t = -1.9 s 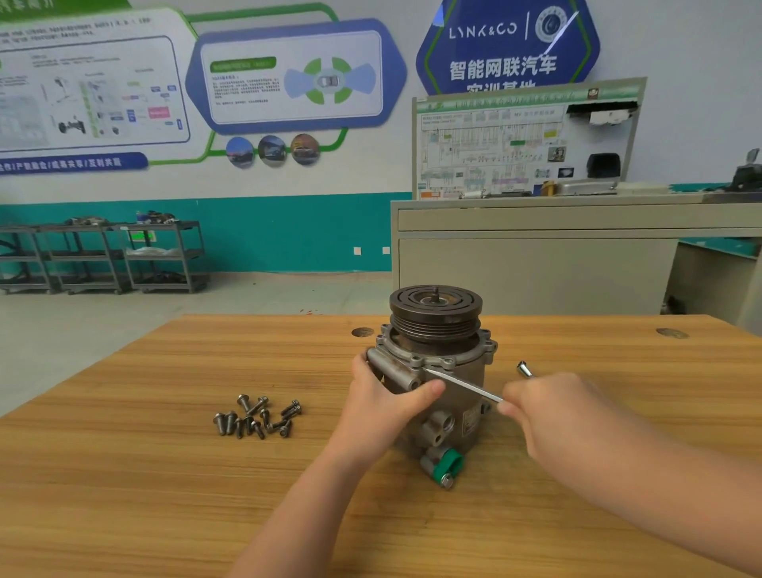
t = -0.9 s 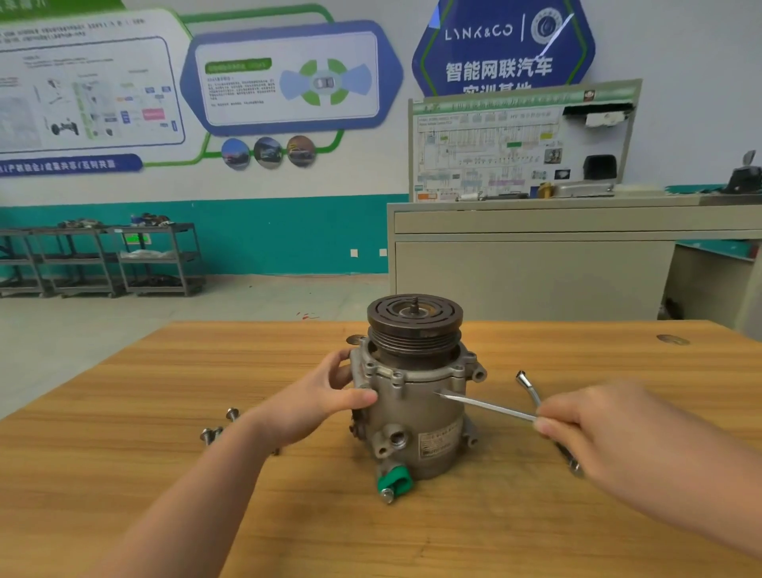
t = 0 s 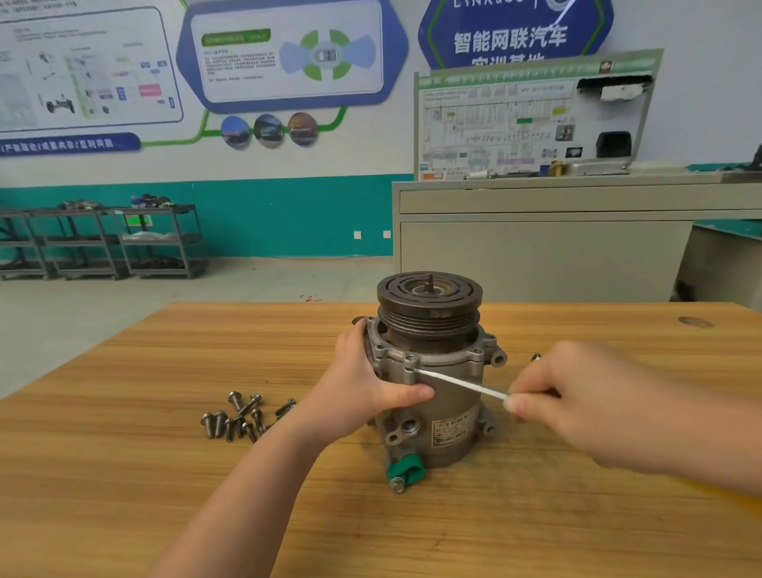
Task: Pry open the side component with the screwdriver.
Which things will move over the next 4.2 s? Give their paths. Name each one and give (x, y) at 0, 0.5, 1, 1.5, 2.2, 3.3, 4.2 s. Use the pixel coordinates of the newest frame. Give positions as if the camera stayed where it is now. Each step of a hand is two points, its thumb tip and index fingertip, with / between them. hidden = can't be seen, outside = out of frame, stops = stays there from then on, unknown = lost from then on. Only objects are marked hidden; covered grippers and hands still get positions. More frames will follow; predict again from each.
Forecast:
yellow-handled flat screwdriver: (491, 392) (478, 417) (481, 417) (592, 404) (715, 487) (721, 564) (668, 517)
grey metal compressor housing: (436, 411) (435, 415) (434, 414) (464, 427) (458, 425) (430, 417) (436, 421)
compressor cover with pulley and scroll: (430, 316) (430, 316) (429, 317) (449, 322) (448, 321) (426, 321) (427, 323)
left hand: (436, 398)/(386, 312) (439, 398)/(387, 316) (438, 399)/(385, 317) (495, 395)/(379, 321) (475, 395)/(390, 331) (406, 391)/(376, 316) (444, 397)/(390, 307)
right hand: (500, 393)/(520, 428) (489, 427)/(504, 463) (489, 429)/(500, 468) (595, 400)/(633, 451) (583, 389)/(601, 432) (583, 415)/(602, 467) (552, 397)/(570, 423)

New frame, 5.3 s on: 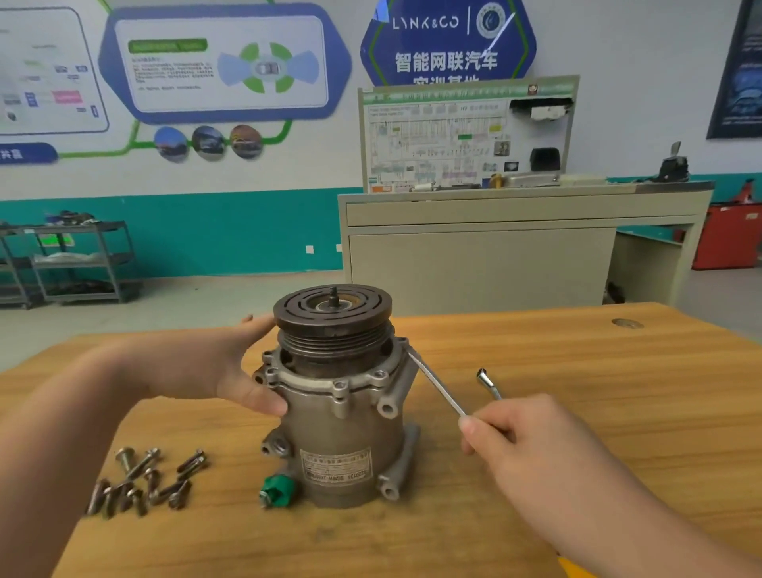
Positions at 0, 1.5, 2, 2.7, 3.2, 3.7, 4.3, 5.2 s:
yellow-handled flat screwdriver: (455, 405) (564, 489) (554, 474) (434, 409) (457, 407) (524, 497) (506, 448) (533, 459)
grey metal compressor housing: (338, 443) (347, 449) (347, 448) (350, 444) (350, 425) (361, 431) (362, 440) (364, 439)
left hand: (286, 416)/(311, 306) (369, 396)/(265, 316) (367, 392)/(268, 316) (364, 385)/(276, 318) (337, 375)/(288, 290) (378, 375)/(280, 302) (375, 375)/(259, 323) (376, 378)/(279, 326)
right hand: (458, 410)/(466, 456) (456, 391)/(475, 413) (456, 381)/(462, 406) (435, 416)/(436, 459) (456, 412)/(465, 453) (441, 384)/(450, 409) (436, 366)/(441, 386) (451, 362)/(470, 389)

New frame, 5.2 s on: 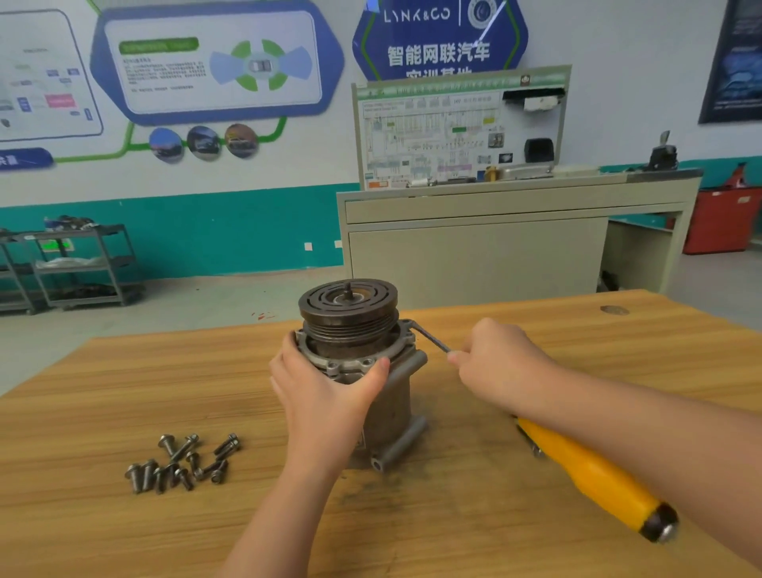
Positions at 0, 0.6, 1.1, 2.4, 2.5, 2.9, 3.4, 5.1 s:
yellow-handled flat screwdriver: (526, 425) (419, 364) (398, 362) (552, 404) (560, 407) (559, 410) stops
grey metal compressor housing: (381, 415) (374, 402) (370, 403) (367, 406) (367, 407) (367, 425) (373, 440) (481, 407)
compressor cover with pulley and scroll: (350, 323) (359, 314) (358, 315) (357, 324) (356, 327) (354, 332) (360, 338) (480, 290)
left hand: (390, 362)/(302, 320) (378, 402)/(340, 331) (380, 390)/(356, 336) (395, 401)/(327, 363) (393, 406)/(315, 374) (378, 428)/(297, 351) (387, 394)/(347, 327) (509, 325)/(456, 279)
right hand: (454, 347)/(471, 369) (431, 359)/(449, 377) (415, 363)/(452, 384) (532, 365)/(528, 368) (540, 368)/(536, 372) (441, 344)/(454, 318) (404, 411)/(405, 337) (504, 320)/(480, 266)

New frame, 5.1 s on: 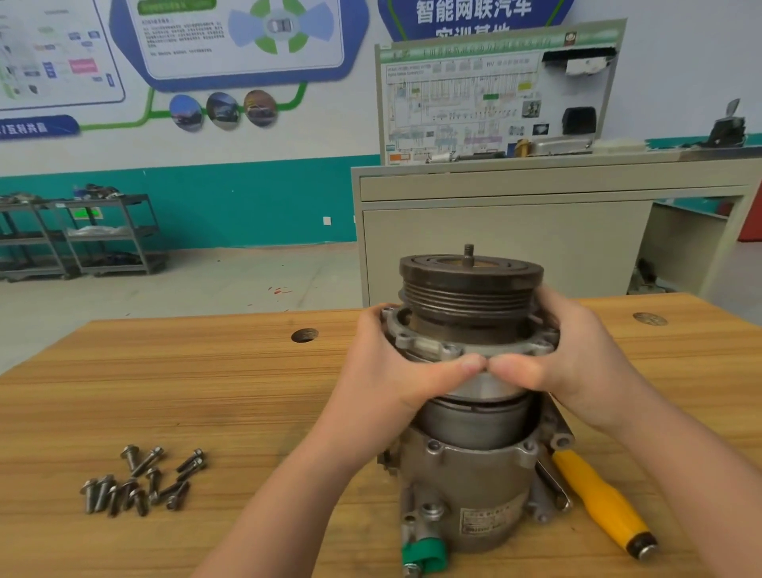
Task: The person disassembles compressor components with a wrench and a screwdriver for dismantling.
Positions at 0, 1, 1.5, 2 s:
compressor cover with pulley and scroll: (469, 328) hidden hidden (259, 383)

